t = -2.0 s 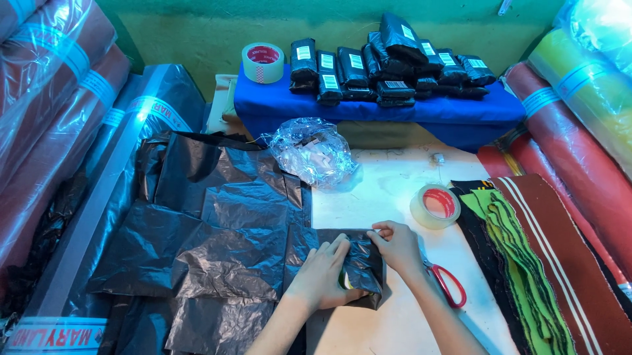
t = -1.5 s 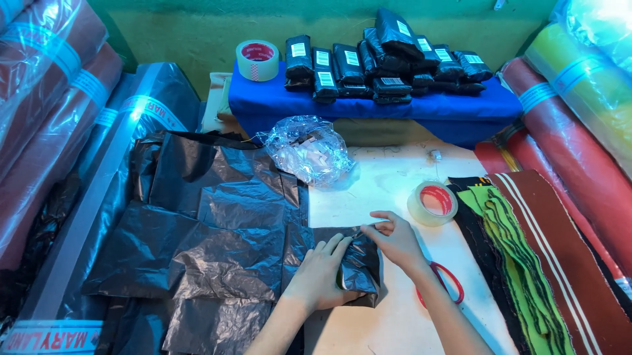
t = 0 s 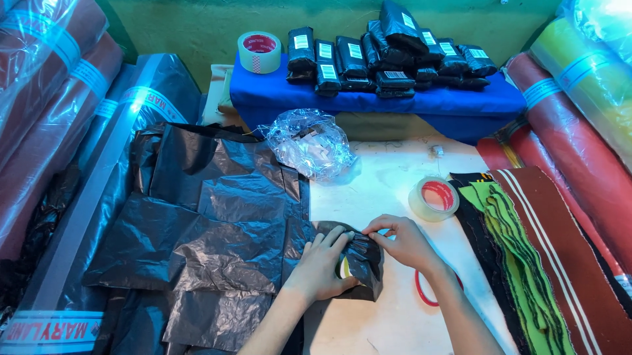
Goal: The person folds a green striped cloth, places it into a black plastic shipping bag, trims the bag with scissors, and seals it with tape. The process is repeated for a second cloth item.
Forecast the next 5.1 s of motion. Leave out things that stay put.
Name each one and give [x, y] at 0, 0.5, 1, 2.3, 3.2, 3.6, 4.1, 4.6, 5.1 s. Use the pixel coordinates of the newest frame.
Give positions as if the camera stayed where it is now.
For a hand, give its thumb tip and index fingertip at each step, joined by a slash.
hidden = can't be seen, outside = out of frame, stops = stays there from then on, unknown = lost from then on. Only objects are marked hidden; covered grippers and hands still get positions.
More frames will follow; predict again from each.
left hand: [357, 281]/[351, 235] [362, 277]/[353, 234] [359, 278]/[354, 235] [362, 301]/[349, 258] [346, 284]/[349, 249] [343, 287]/[345, 256] stops
right hand: [370, 234]/[361, 234] [364, 242]/[357, 231] [367, 248]/[361, 234] [363, 285]/[349, 277] [362, 291]/[356, 274] [391, 307]/[378, 288] [383, 292]/[383, 287] [379, 290]/[369, 290] [370, 290]/[369, 287]

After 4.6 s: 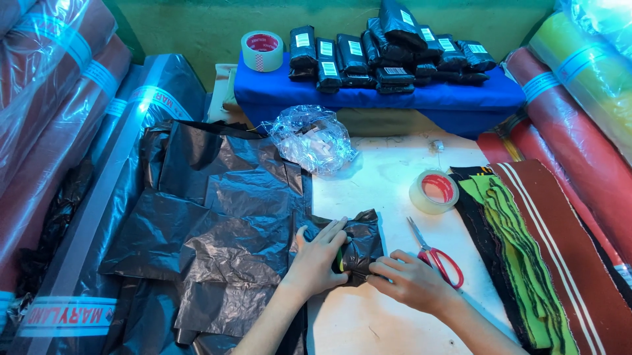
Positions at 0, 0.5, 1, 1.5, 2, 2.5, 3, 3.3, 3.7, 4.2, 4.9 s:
green cloth with white stripes: [342, 260] [342, 259] [343, 254] [344, 254] [343, 253] [342, 253] [340, 252] [342, 253] [353, 254] [360, 246] [361, 244]
left hand: [348, 275]/[346, 243] [347, 273]/[347, 244] [348, 277]/[351, 256] [356, 272]/[352, 257] [354, 271]/[353, 256] [354, 272]/[351, 258] [353, 273]/[349, 255] [351, 273]/[350, 253] [360, 281]/[359, 224] [362, 276]/[358, 237] [363, 267]/[355, 246]
right hand: [380, 278]/[370, 279] [370, 278]/[369, 275] [369, 274]/[367, 270] [370, 272]/[369, 270] [375, 280]/[369, 256] [377, 265]/[374, 262] [386, 234]/[381, 225] [373, 238]/[379, 224] [367, 243]/[368, 236] [407, 217]/[420, 201] [374, 223]/[368, 200]

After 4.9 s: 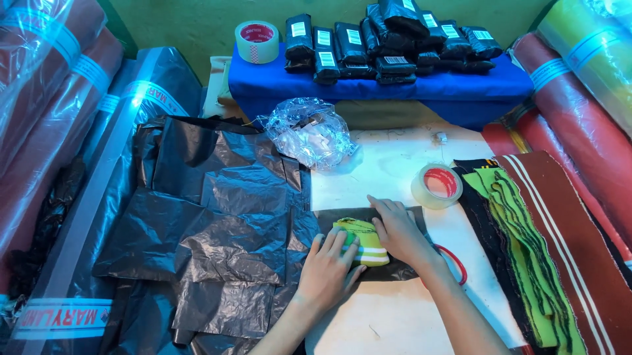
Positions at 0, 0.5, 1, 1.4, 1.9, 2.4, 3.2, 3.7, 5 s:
left hand: [363, 266]/[354, 244] [363, 265]/[356, 245] [366, 264]/[359, 235] [362, 255]/[355, 230] [361, 265]/[337, 220] [340, 255]/[345, 227] [334, 267]/[347, 251] [345, 236]/[334, 234] [340, 255]/[349, 228]
right hand: [374, 221]/[368, 197] [367, 224]/[363, 217] [369, 222]/[366, 215] [370, 234]/[357, 225] [356, 245]/[364, 208] [361, 254]/[359, 239] [371, 282]/[355, 254] [360, 234]/[362, 224] [362, 254]/[355, 225]

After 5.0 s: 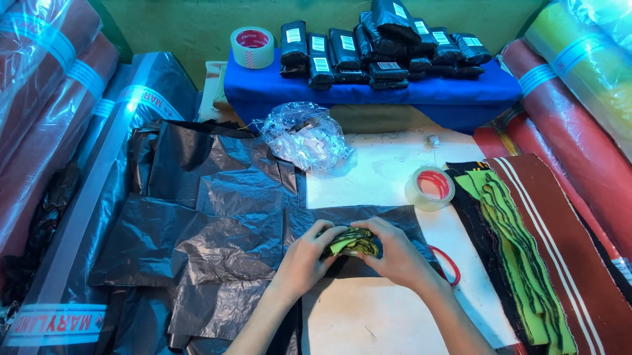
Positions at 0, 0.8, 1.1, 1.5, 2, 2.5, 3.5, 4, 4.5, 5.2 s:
long black plastic wrapping sheet: [266, 244] [266, 244] [266, 244] [265, 244] [267, 243] [268, 242] [268, 238] [274, 227] stops
left hand: [337, 254]/[345, 228] [331, 260]/[360, 235] [360, 261]/[356, 235] [347, 259]/[355, 229] [349, 256]/[353, 234] [349, 259]/[355, 234] [352, 255]/[349, 238] [353, 259]/[347, 222] [350, 257]/[345, 238] [345, 257]/[346, 248]
right hand: [358, 254]/[351, 225] [368, 224]/[362, 216] [365, 221]/[363, 217] [361, 222]/[350, 195] [355, 216]/[353, 211] [344, 215]/[345, 212] [344, 225]/[335, 217] [355, 235]/[347, 229] [361, 284]/[360, 270] [365, 261]/[366, 260]

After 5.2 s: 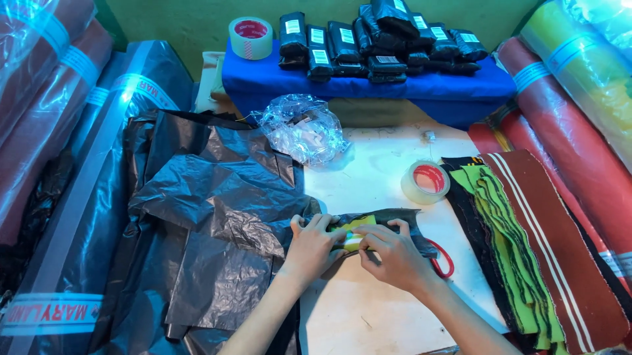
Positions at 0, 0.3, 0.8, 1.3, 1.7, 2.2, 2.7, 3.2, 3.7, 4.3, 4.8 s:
long black plastic wrapping sheet: [272, 215] [273, 214] [272, 211] [271, 214] [270, 218] [269, 225] [268, 225] [270, 227] [268, 226] [267, 226] [263, 243]
left hand: [341, 248]/[342, 240] [348, 258]/[342, 245] [344, 252]/[341, 243] [345, 252]/[347, 236] [346, 251]/[346, 226] [348, 251]/[345, 225] [343, 256]/[346, 232] [343, 256]/[344, 234] [343, 255]/[344, 234] [344, 254]/[344, 233] [351, 260]/[342, 239]
right hand: [361, 253]/[362, 251] [359, 249]/[363, 252] [363, 247]/[367, 247] [362, 242]/[352, 226] [359, 239]/[358, 219] [385, 216]/[386, 240] [388, 194]/[407, 206] [401, 207]/[410, 199] [406, 215]/[411, 225] [388, 241]/[398, 235] [375, 215]/[390, 223]

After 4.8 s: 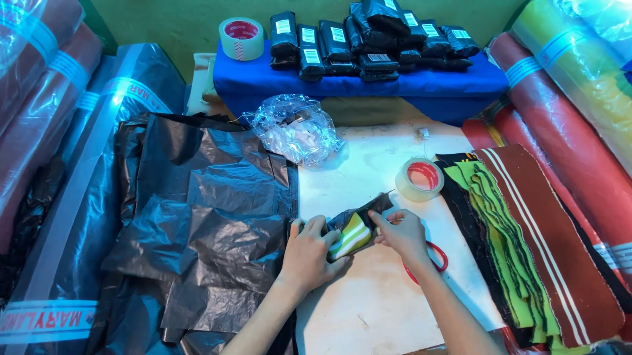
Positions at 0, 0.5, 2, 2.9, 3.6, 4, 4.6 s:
green cloth with white stripes: [349, 238] [350, 239] [348, 247] stops
long black plastic wrapping sheet: [259, 245] [258, 252] [257, 271] stops
left hand: [347, 259]/[338, 237] [353, 262]/[338, 238] [349, 270]/[344, 237] [348, 271]/[344, 241] [349, 269]/[343, 241] [349, 270]/[358, 230] [348, 271]/[356, 232]
right hand: [370, 213]/[386, 220] [358, 216]/[359, 213] [373, 220]/[366, 206] [365, 210]/[371, 235] [368, 211]/[364, 224] [378, 219]/[356, 211] [372, 210]/[368, 204]

